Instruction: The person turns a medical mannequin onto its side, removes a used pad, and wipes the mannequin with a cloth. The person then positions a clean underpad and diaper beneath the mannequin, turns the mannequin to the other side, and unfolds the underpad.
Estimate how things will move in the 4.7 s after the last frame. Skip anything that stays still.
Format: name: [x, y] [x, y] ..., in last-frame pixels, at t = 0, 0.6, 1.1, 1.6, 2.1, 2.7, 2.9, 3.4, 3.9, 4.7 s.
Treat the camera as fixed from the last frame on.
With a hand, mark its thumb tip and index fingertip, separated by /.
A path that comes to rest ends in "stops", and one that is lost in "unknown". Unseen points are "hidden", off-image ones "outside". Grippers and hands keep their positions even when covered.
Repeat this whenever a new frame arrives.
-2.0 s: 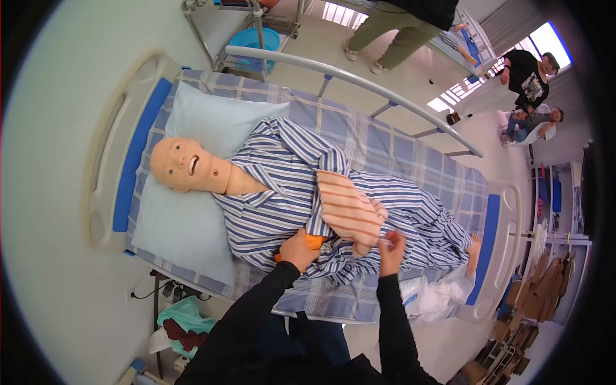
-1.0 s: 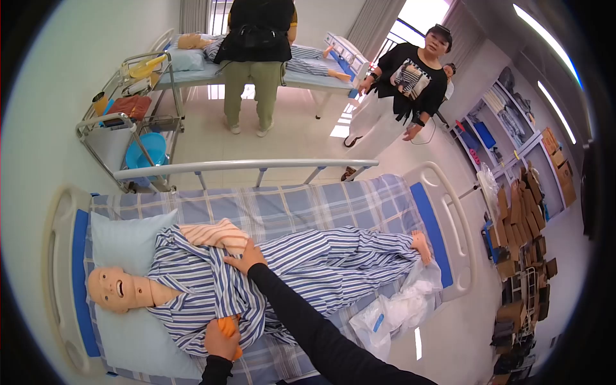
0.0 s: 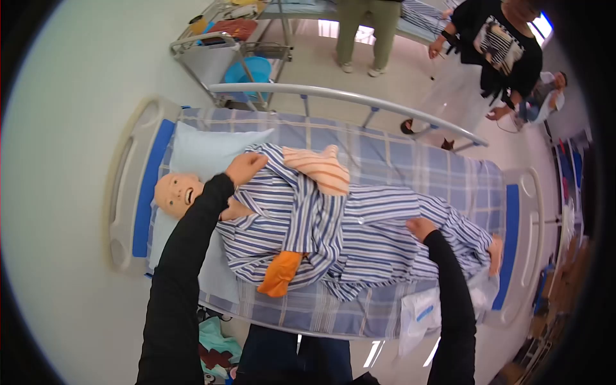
medical mannequin in striped pajamas: [322, 229] [339, 225] [345, 227] [349, 228] [359, 214] [358, 224] [357, 224] [370, 208] [368, 230] [411, 230]
left hand: [266, 160]/[262, 163] [283, 147]/[270, 155] [281, 151]/[267, 153] [279, 155]/[265, 153] [278, 148]/[263, 150] [283, 155]/[267, 150] [280, 155]/[266, 150] [282, 132]/[281, 132] [404, 256]/[409, 249] [451, 221]/[450, 198]
right hand: [406, 224]/[408, 225] [395, 173]/[402, 178] [393, 196]/[398, 199] [392, 194]/[397, 193] [389, 168]/[396, 171] [381, 188]/[386, 191] [378, 191]/[383, 192] [403, 185]/[403, 181] [485, 260]/[477, 247] [472, 240]/[476, 240]

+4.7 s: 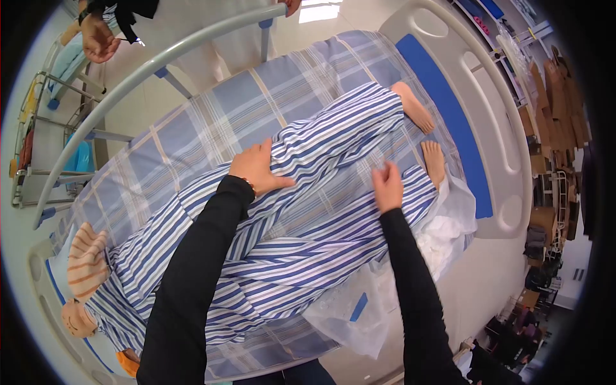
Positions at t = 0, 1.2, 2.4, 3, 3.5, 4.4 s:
medical mannequin in striped pajamas: [207, 260] [233, 250] [222, 290] [204, 303] [191, 291] [188, 285]
left hand: [289, 183]/[266, 144] [312, 124]/[305, 147] [346, 205]/[295, 220] [323, 172]/[295, 176] [318, 172]/[290, 177] [260, 163]/[266, 183]
right hand: [373, 172]/[383, 166] [392, 120]/[383, 94] [403, 259]/[410, 230] [397, 270]/[418, 238] [394, 278]/[414, 244] [391, 270]/[407, 228]

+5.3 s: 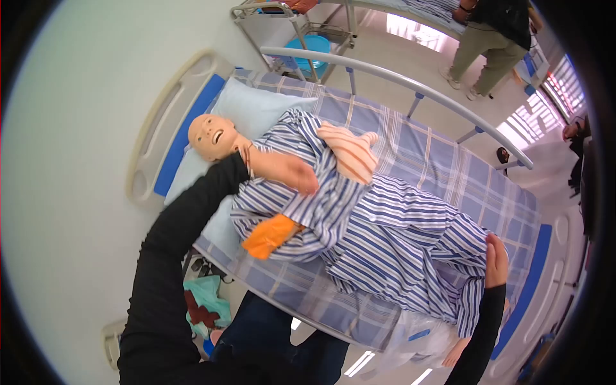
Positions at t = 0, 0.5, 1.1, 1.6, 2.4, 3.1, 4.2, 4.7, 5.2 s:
medical mannequin in striped pajamas: [351, 217] [352, 206] [353, 193] [352, 185] [355, 207] [371, 221] [424, 267] [391, 278] [399, 278]
white adult diaper: [424, 339] [424, 339] [424, 339] [424, 339] [424, 339] [424, 339] [424, 339] [466, 342] [418, 369]
left hand: [313, 188]/[316, 193] [306, 87]/[293, 87] [321, 126]/[311, 121] [323, 121]/[311, 117] [274, 152]/[264, 144] [274, 157]/[263, 148] [278, 160]/[272, 147] [295, 169]/[284, 161] [297, 172]/[285, 161]
right hand: [489, 246]/[488, 235] [439, 122]/[447, 130] [406, 186]/[418, 195] [402, 191]/[410, 199] [415, 238]/[423, 242] [412, 240]/[419, 246] [455, 286]/[465, 282] [400, 357]/[385, 353] outside

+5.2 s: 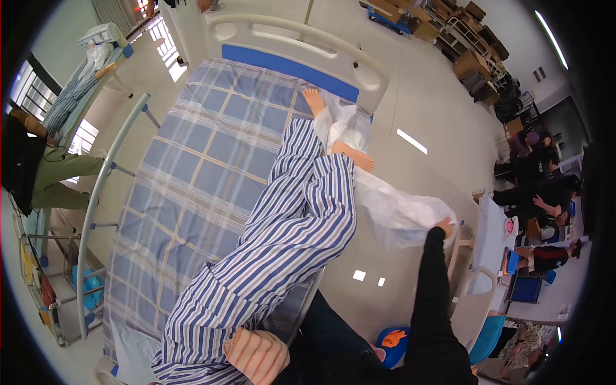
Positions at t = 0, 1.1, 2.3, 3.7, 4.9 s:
medical mannequin in striped pajamas: [241, 284] [216, 323] [211, 315] [233, 305] [249, 308]
white adult diaper: [375, 193] outside [223, 176] [215, 225] [216, 192]

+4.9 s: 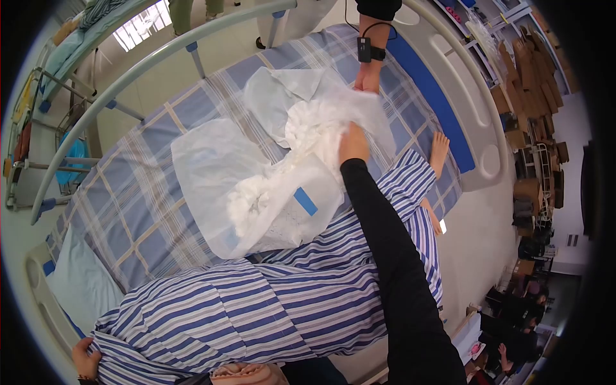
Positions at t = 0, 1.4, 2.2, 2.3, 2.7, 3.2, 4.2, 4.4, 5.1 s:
medical mannequin in striped pajamas: [250, 313] [242, 311] [239, 313] [234, 313] [232, 312] [233, 314] [224, 313] stops
white adult diaper: [294, 164] [285, 139] [277, 150] [272, 156] [261, 162] [272, 160] [278, 190] [272, 191] [298, 191]
right hand: [338, 137]/[349, 129] [347, 175]/[349, 186] [394, 127]/[403, 115] [353, 155]/[354, 145] [261, 237]/[257, 230] [308, 243]/[306, 240] [276, 259]/[267, 250] [297, 233]/[284, 229] [242, 240]/[235, 212]

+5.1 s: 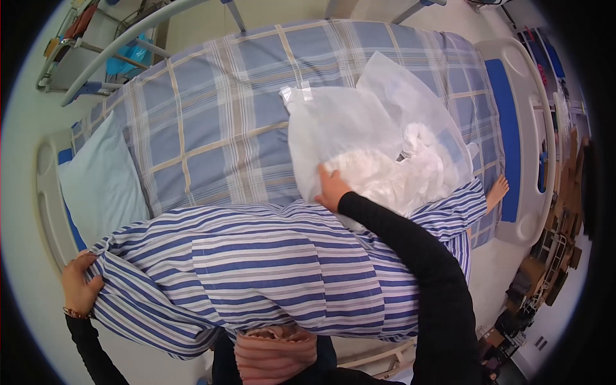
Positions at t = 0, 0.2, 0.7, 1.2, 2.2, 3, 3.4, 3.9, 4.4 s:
medical mannequin in striped pajamas: [279, 265] [276, 266] [289, 270] [297, 270] [299, 273] [303, 272] [298, 290] [269, 318] [279, 317]
white adult diaper: [390, 168] [377, 164] [382, 166] [390, 177] [388, 179] [402, 196] stops
left hand: [97, 280]/[92, 260] [97, 281]/[91, 261] [95, 280]/[91, 259] [96, 277]/[92, 259] [91, 278]/[86, 258] [94, 275]/[91, 257] [96, 273]/[92, 259] [101, 258]/[97, 255] [115, 209]/[116, 211]
right hand: [318, 193]/[322, 162] [317, 189]/[315, 170] [329, 190]/[318, 169] [458, 171]/[454, 163] [457, 222]/[467, 212] [471, 340]/[454, 349] [452, 302]/[443, 290] [476, 292]/[470, 277] [512, 252]/[505, 233]

